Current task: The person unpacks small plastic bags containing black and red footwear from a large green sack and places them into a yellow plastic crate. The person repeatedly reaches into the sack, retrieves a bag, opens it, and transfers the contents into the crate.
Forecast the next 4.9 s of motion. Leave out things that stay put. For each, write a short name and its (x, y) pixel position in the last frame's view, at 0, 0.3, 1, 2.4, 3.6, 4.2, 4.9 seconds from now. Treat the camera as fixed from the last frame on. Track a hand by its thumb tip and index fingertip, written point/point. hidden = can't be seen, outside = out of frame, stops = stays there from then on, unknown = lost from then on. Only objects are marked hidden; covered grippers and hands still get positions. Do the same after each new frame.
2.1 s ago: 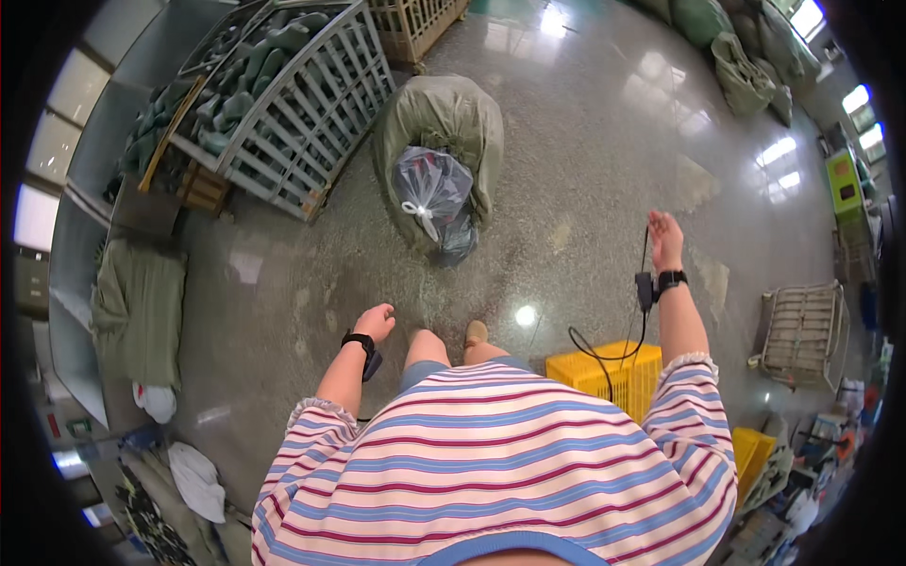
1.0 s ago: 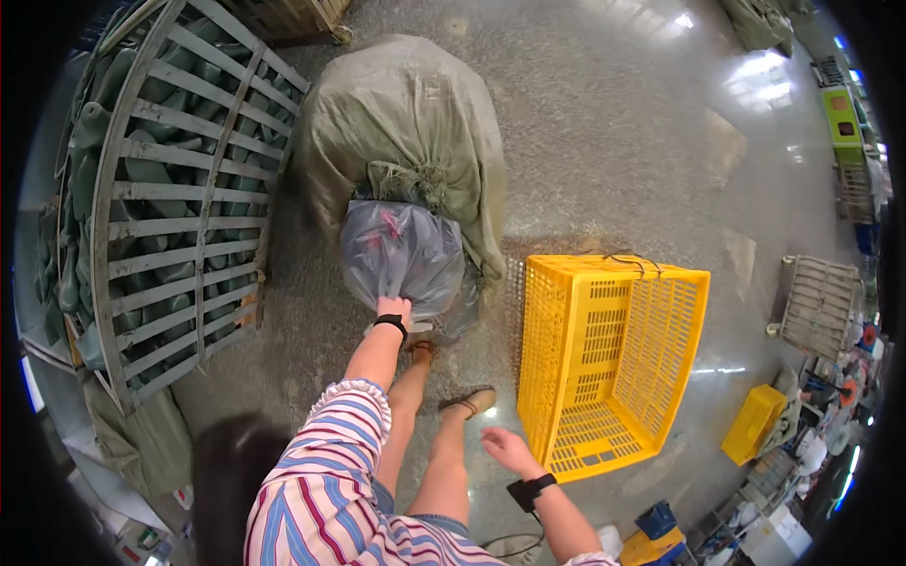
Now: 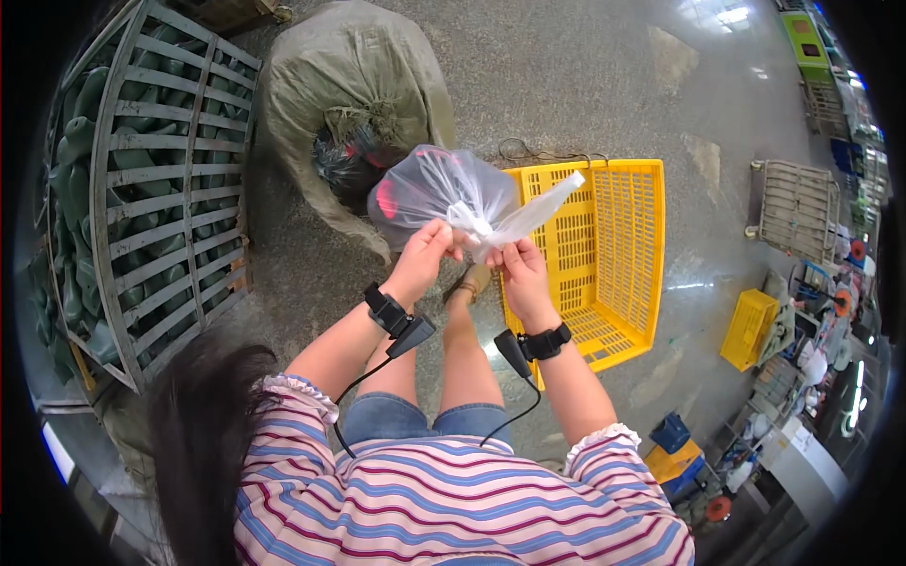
clear plastic footwear bag: (442, 195) (440, 232) (310, 228) hidden (286, 207) stops
clear plastic footwear bag: (422, 217) (422, 217) (422, 217) (391, 204) (376, 208) (398, 218) (410, 257)
bunch of black and red footwear: hidden hidden hidden (389, 205) (375, 211) (397, 221) (401, 257)
left hand: (448, 233)/(460, 233) (466, 268)/(453, 242) (306, 263)/(328, 255) (292, 260)/(292, 255) (334, 262)/(334, 258) (312, 286)/(312, 284) (344, 214)/(358, 216)
right hand: (505, 244)/(496, 247) (485, 280)/(479, 273) (413, 240)/(417, 224) (408, 222)/(428, 198) (388, 270)/(396, 279) (402, 233)/(411, 242) (421, 364)/(432, 364)

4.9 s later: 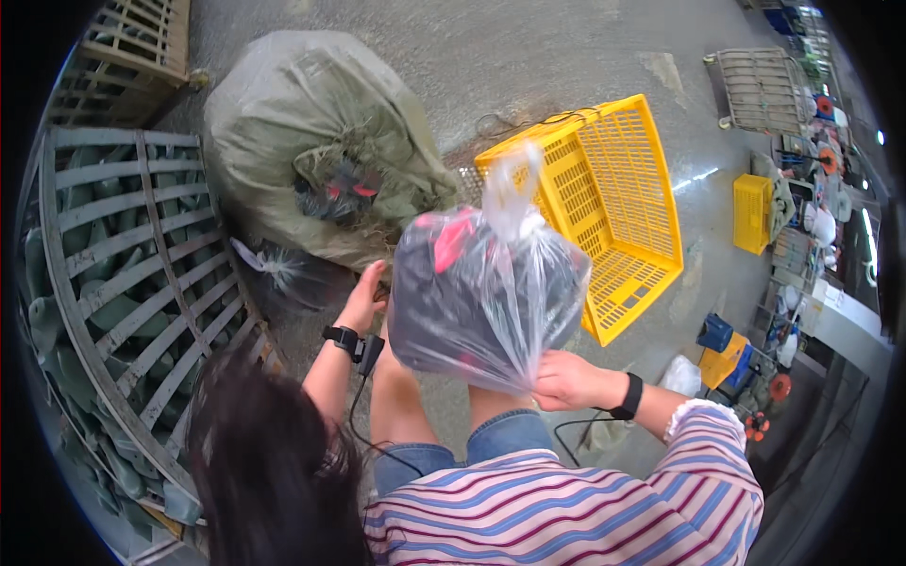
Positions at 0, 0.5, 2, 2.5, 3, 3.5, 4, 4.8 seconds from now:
clear plastic footwear bag: (484, 294) (581, 290) (652, 250) (638, 271) (685, 285) (652, 241) (681, 253) (617, 198)
bunch of black and red footwear: (474, 297) (566, 297) (623, 245) (616, 257) (649, 285) (611, 227) (589, 197) (589, 197)
left hand: (371, 265)/(381, 259) (537, 255)/(532, 219) (668, 258)/(674, 261) (551, 243)/(548, 234) (647, 241)/(646, 241) (704, 296)/(697, 298) (634, 286)/(645, 262) (376, 244)/(370, 231)
right hand: (533, 389)/(544, 384) (620, 345)/(627, 342) (666, 256)/(668, 256) (714, 298)/(707, 286) (738, 309)/(733, 300) (640, 302)/(652, 277) (695, 275)/(684, 265) (652, 205)/(647, 204)

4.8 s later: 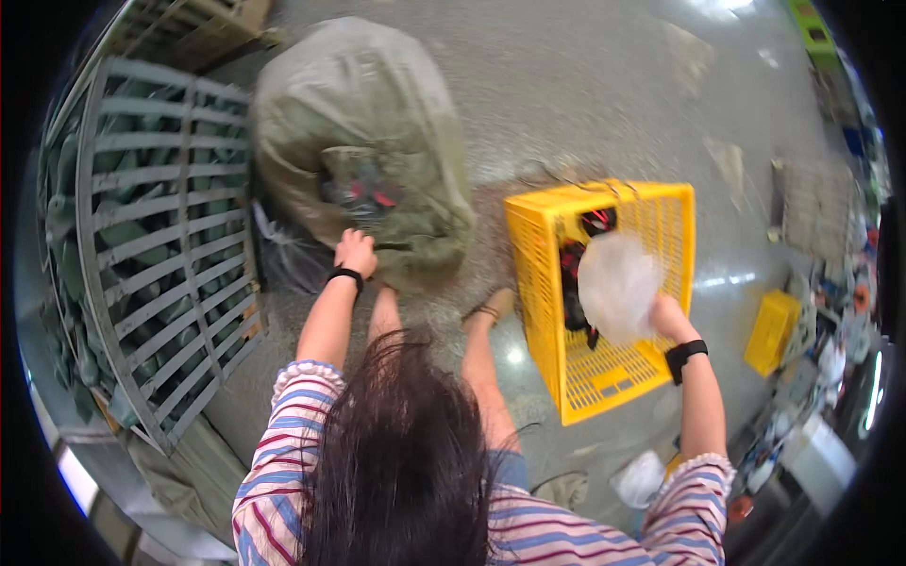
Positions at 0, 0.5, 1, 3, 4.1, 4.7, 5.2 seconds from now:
large green woven sack: (361, 149) (356, 141) (328, 110) (383, 124) (469, 190) stops
clear plastic footwear bag: (620, 286) (484, 261) (405, 221) (422, 278) (568, 412) (543, 420) (552, 393)
clear plastic footwear bag: hidden hidden hidden (348, 148) (674, 354) (635, 337) (653, 342)
bunch of black and red footwear: hidden hidden hidden hidden (670, 360) (632, 341) (653, 345)
left hand: (372, 257)/(371, 243) (330, 178)/(333, 159) (255, 82)/(253, 60) (318, 149)/(319, 142) (664, 370)/(670, 366) (632, 289)/(640, 288) (658, 320)/(661, 319)
right hand: (655, 303)/(650, 300) (406, 261)/(420, 260) (350, 184)/(328, 170) (422, 267)/(416, 261) (686, 373)/(664, 354) (581, 424)/(585, 405) (599, 368)/(599, 360)

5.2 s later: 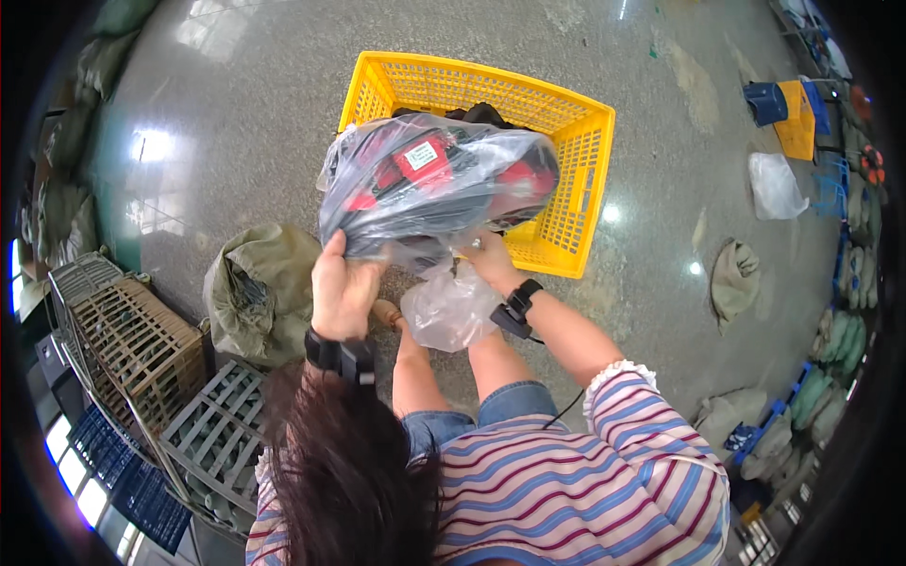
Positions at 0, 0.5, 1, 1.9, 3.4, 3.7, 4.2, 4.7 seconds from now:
clear plastic footwear bag: (450, 308) (448, 314) (472, 323) (502, 301) (480, 294) (410, 263) (439, 311) (500, 343)
clear plastic footwear bag: (436, 184) (446, 172) (399, 187) (406, 187) (425, 189) (402, 166) (461, 152) (503, 157)
bunch of black and red footwear: (442, 184) (464, 165) (413, 187) (425, 187) (452, 201) (424, 168) (505, 151) (533, 169)
left hand: (332, 227)/(354, 206) (444, 234)/(438, 221) (435, 248)/(440, 220) (424, 245)/(436, 230) (411, 211)/(408, 209) (452, 255)/(436, 217) (413, 207)/(423, 197) (442, 210)/(453, 197)
right hand: (460, 245)/(464, 235) (476, 222)/(474, 192) (483, 249)/(465, 237) (565, 173)/(560, 167) (494, 224)/(505, 186) (467, 186)/(463, 189) (491, 180)/(470, 187) (639, 221)/(601, 211)

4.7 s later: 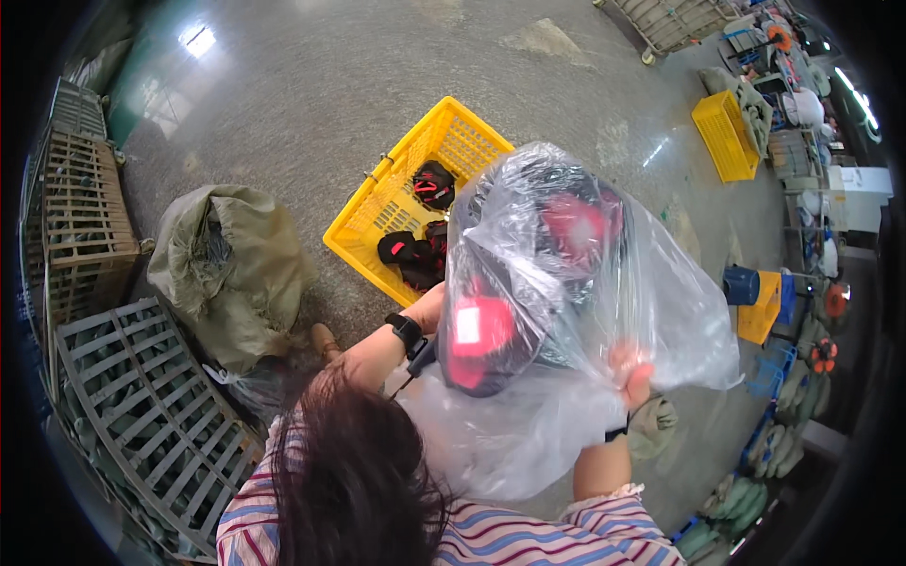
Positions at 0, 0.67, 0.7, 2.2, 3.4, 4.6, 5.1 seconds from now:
large green woven sack: (229, 272) (229, 272) (229, 272) (229, 272) (179, 254) (183, 262) (197, 260)
clear plastic footwear bag: (495, 432) (453, 379) (454, 378) (480, 390) (302, 292) (347, 351) (335, 361)
clear plastic footwear bag: (552, 276) (534, 293) (540, 297) (437, 241) (291, 267) (337, 280) (332, 284)
clear plastic footwear bag: hidden hidden hidden hidden hidden (184, 302) (198, 284)
bunch of black and red footwear: (527, 280) (461, 216) stops
left hand: (461, 287)/(471, 279) (480, 293)/(486, 283) (481, 295)/(488, 287) (500, 327)/(500, 316) (154, 283)/(152, 281) (199, 284)/(207, 282) (205, 295)/(185, 280)
right hand: (648, 373)/(622, 356) (513, 318)/(505, 329) (516, 320)/(509, 331) (541, 345)/(546, 323) (297, 337)/(297, 336) (369, 340)/(371, 336) (342, 353)/(344, 345)

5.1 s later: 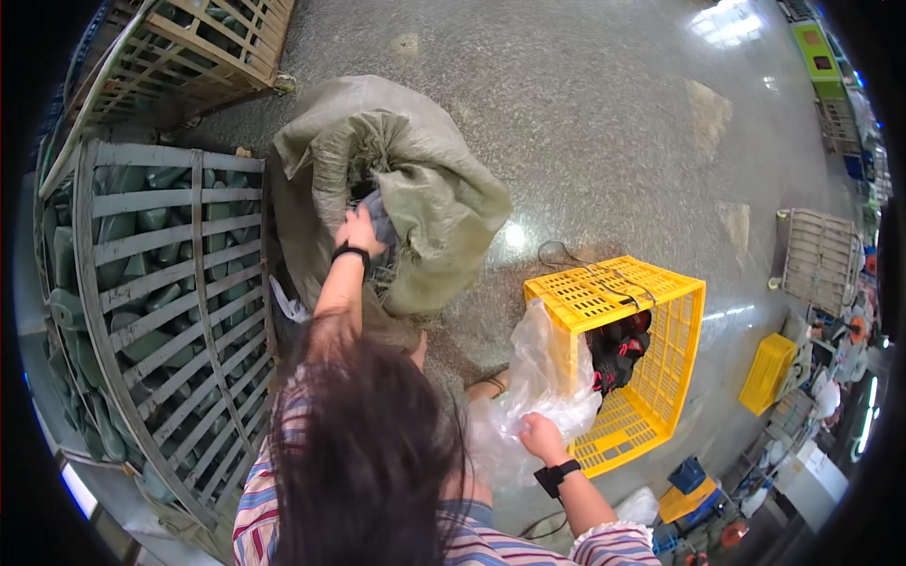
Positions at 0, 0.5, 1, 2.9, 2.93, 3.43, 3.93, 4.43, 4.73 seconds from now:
clear plastic footwear bag: (507, 432) (554, 441) (602, 487) (607, 518) (608, 519) (607, 516) (595, 503) (582, 492) (624, 524)
clear plastic footwear bag: (548, 368) (571, 390) (635, 438) (616, 508) (617, 508) (612, 507) (601, 495) (586, 481) (628, 513)
clear plastic footwear bag: (377, 226) (328, 326) (640, 437) (624, 451) (625, 451) (634, 457) (639, 446) (641, 429) (677, 468)
left hand: (381, 250)/(359, 206) (333, 348)/(307, 321) (635, 485)/(640, 471) (629, 453)/(629, 449) (629, 453)/(629, 448) (652, 440)/(650, 435) (678, 421)/(671, 427) (564, 392)/(564, 361) (604, 394)/(598, 383)
right hand: (523, 433)/(524, 424) (630, 417)/(632, 431) (653, 492)/(653, 489) (636, 470)/(648, 457) (636, 471)/(649, 457) (636, 487)/(651, 474) (628, 464)/(647, 456) (639, 456)/(632, 457) (673, 508)/(660, 509)

